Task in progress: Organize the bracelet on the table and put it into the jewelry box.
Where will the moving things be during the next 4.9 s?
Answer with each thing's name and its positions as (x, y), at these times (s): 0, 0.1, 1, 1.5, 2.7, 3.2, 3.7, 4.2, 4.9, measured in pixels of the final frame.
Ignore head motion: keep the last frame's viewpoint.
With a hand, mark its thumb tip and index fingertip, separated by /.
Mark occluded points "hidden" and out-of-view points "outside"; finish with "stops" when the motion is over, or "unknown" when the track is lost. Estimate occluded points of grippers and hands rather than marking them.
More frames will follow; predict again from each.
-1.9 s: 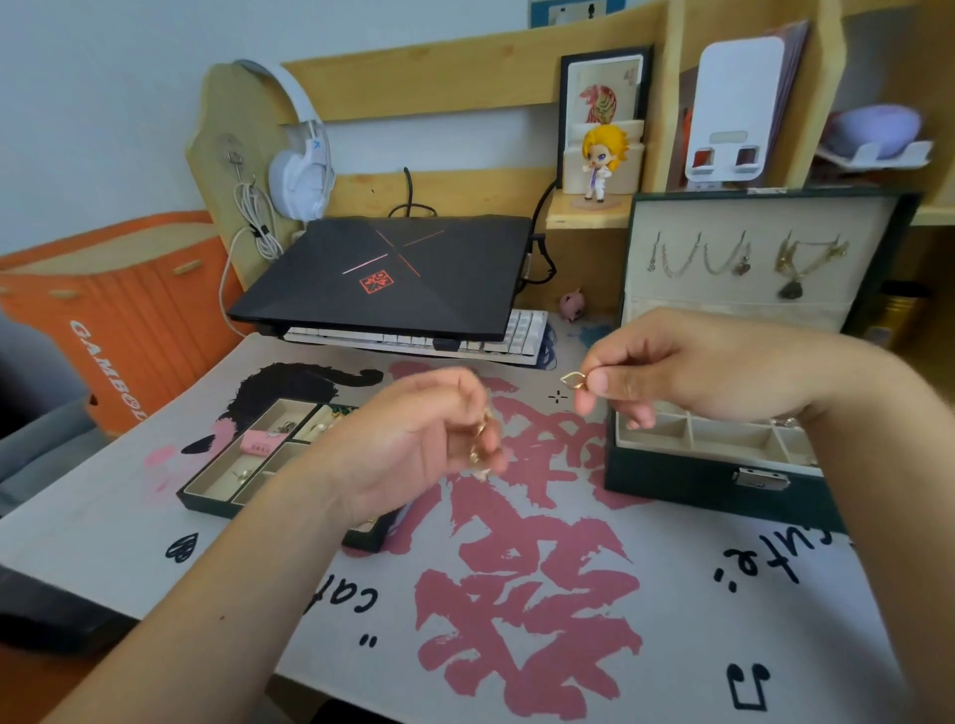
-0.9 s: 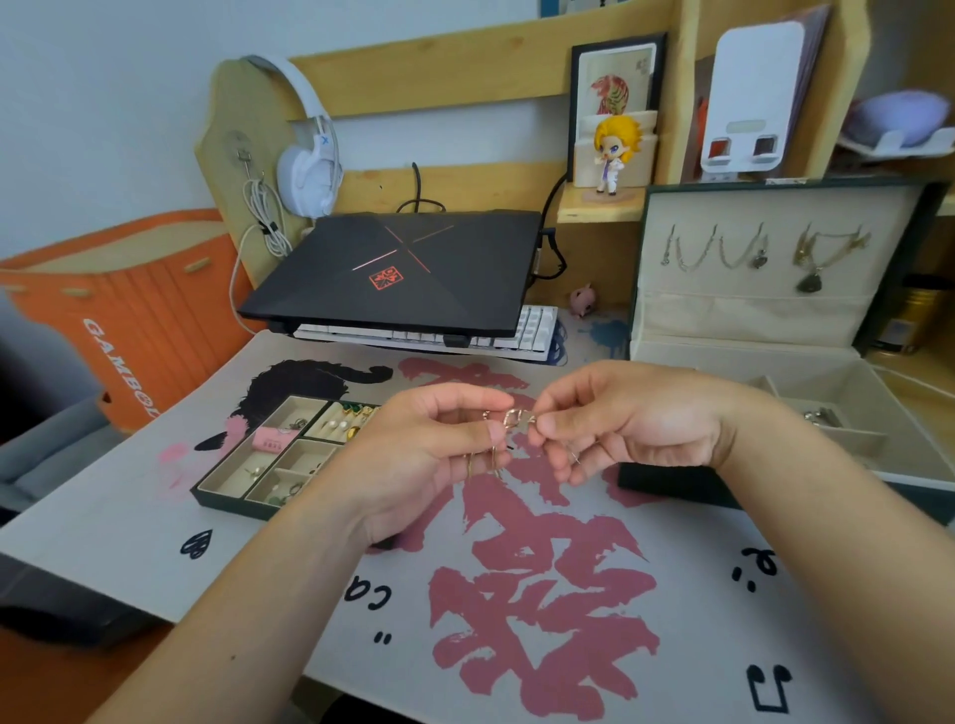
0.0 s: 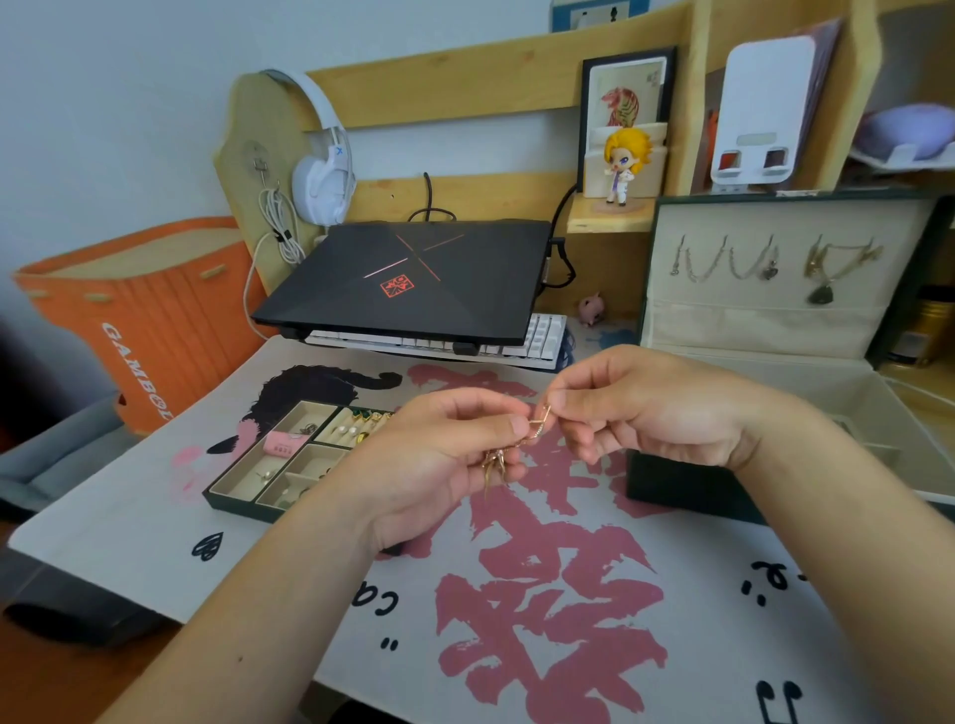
gold link bracelet: (494, 463) (494, 468) (472, 418) (474, 417) hidden hidden (427, 496) (540, 387) (675, 339)
gold twisted bracelet: hidden hidden hidden hidden hidden hidden (462, 457) (567, 346) (806, 281)
thin chain bracelet: (540, 422) (540, 425) (518, 396) (524, 389) (535, 420) (552, 388) (513, 472) (513, 484) (513, 484)
left hand: (532, 434)/(540, 419) (538, 443)/(543, 426) (511, 387)/(519, 388) (520, 380)/(528, 381) (519, 393)/(539, 395) (501, 426)/(520, 428) (452, 452)/(462, 448) (557, 342)/(570, 336) (683, 308)/(700, 297)
right hand: (549, 407)/(535, 430) (547, 406)/(536, 431) (519, 387)/(518, 403) (548, 362)/(529, 371) (533, 424)/(530, 421) (564, 365)/(567, 366) (522, 446)/(518, 465) (574, 343)/(570, 348) (819, 256)/(806, 273)

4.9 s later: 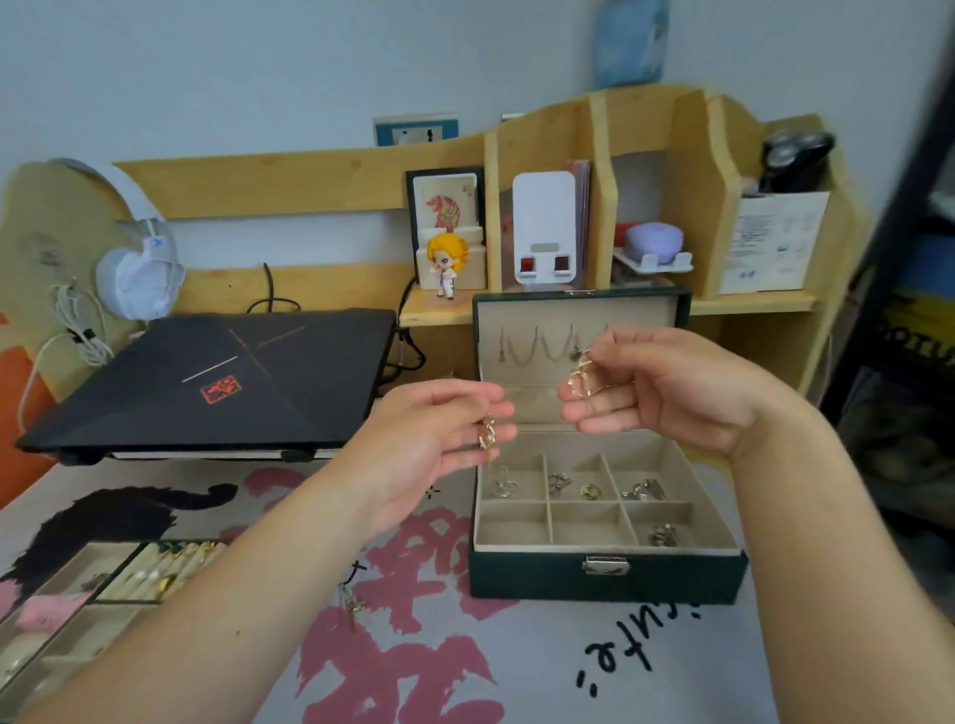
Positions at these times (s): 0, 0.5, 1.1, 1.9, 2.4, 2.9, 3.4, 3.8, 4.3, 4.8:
gold link bracelet: (488, 434) (489, 409) (471, 451) (484, 442) (464, 458) (526, 502) hidden hidden hidden hidden
gold twisted bracelet: (582, 376) (537, 381) (484, 397) (532, 407) (513, 519) hidden hidden hidden hidden hidden
thin chain bracelet: (355, 606) (355, 606) (355, 606) (355, 606) (355, 606) (355, 606) (355, 606) (355, 606) (350, 587) (344, 563)
left hand: (490, 405)/(505, 392) (534, 401)/(525, 392) (484, 398)/(498, 412) (475, 415)/(499, 403) (463, 435)/(469, 411) (523, 480)/(541, 494) (371, 465)/(396, 480) (340, 609)/(327, 631) (326, 607)/(323, 620) (320, 510)/(331, 523)
right hand: (588, 354)/(580, 370) (547, 369)/(539, 381) (488, 407)/(479, 392) (532, 385)/(531, 388) (517, 512)/(516, 518) (555, 445)/(552, 457) (512, 438)/(509, 450) (360, 545)/(354, 564) (385, 571)/(362, 568) (337, 521)/(317, 503)

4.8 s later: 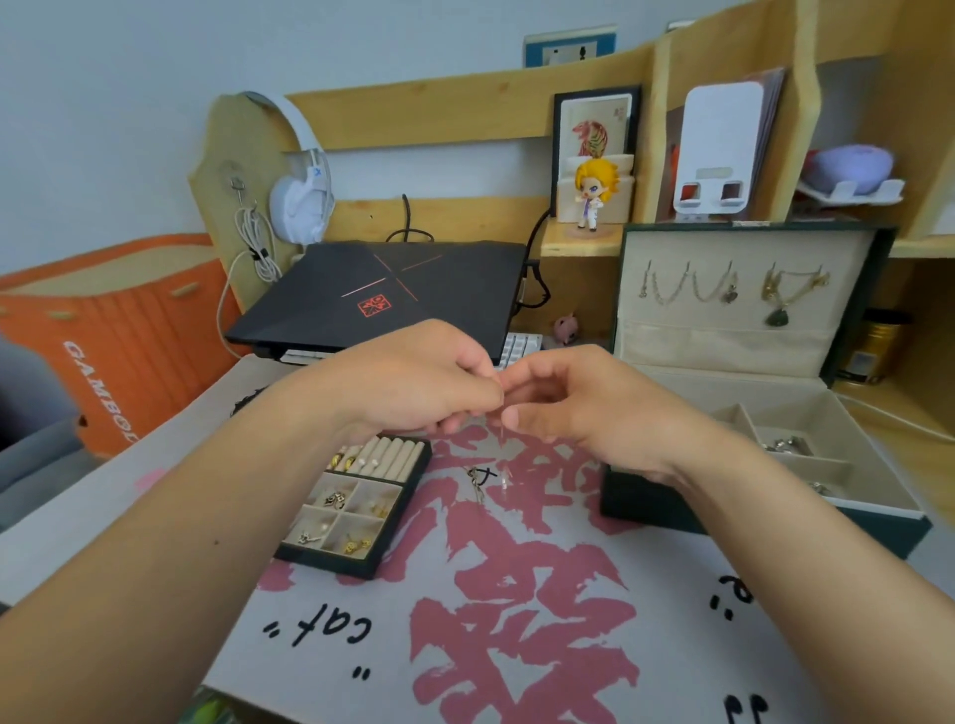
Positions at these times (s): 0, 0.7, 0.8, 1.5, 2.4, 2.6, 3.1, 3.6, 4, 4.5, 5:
thin chain bracelet: (503, 455) (568, 409) (571, 414) (579, 395) (634, 375) (631, 369) (631, 379) (663, 366) hidden hidden hidden
thin silver chain bracelet: (477, 485) (477, 485) (477, 485) (477, 485) (477, 485) (477, 485) (477, 485) (502, 461) (689, 394) (766, 402) hidden
left hand: (489, 405)/(497, 418) (467, 369)/(480, 383) (462, 366)/(474, 382) (477, 421)/(489, 433) (454, 452)/(468, 468) (464, 466)/(471, 468) (487, 461)/(471, 462) (500, 436)/(493, 457) (669, 362)/(680, 357) (752, 367)/(763, 381) (725, 446)/(733, 460)
right hand: (503, 417)/(485, 399) (564, 404)/(535, 406) (566, 408)/(535, 404) (560, 373)/(555, 366) (622, 341)/(621, 348) (626, 334)/(624, 342) (616, 345)/(615, 351) (678, 341)/(673, 342) (755, 430)/(756, 438) (782, 427)/(778, 450) (904, 462)/(878, 481)

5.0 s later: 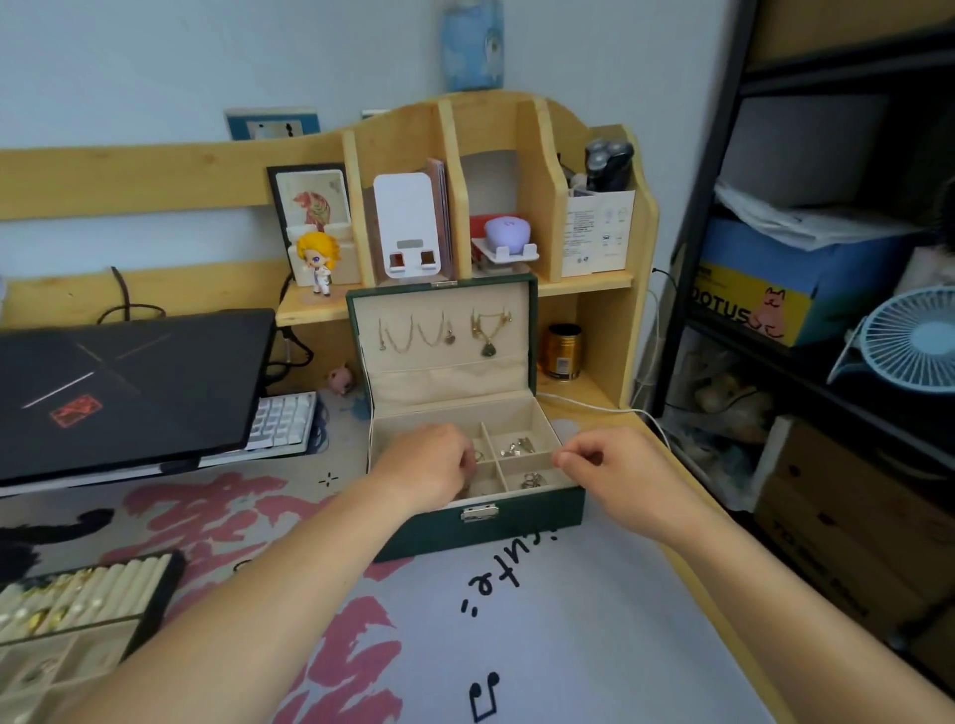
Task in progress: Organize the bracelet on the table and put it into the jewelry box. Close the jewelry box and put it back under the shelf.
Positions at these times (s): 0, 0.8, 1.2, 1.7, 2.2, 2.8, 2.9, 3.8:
green jewelry box: (455, 413) (455, 413) (455, 413) (455, 413) (455, 413) (426, 422) (422, 426) (418, 438)
green compartment tray: (60, 627) outside (54, 657) (465, 426) (462, 456) (428, 463) (428, 463) hidden
left hand: (464, 466)/(473, 475) outside outside (353, 456)/(347, 475) (374, 498)/(354, 460) (302, 461)/(321, 463) (286, 452)/(307, 457) (342, 435)/(348, 413)
right hand: (557, 451)/(548, 468) (92, 654)/(111, 665) (201, 587)/(206, 612) (546, 389)/(556, 412) (532, 429)/(530, 437) (482, 294)/(498, 268) (494, 294)/(493, 291) (498, 466)/(508, 416)

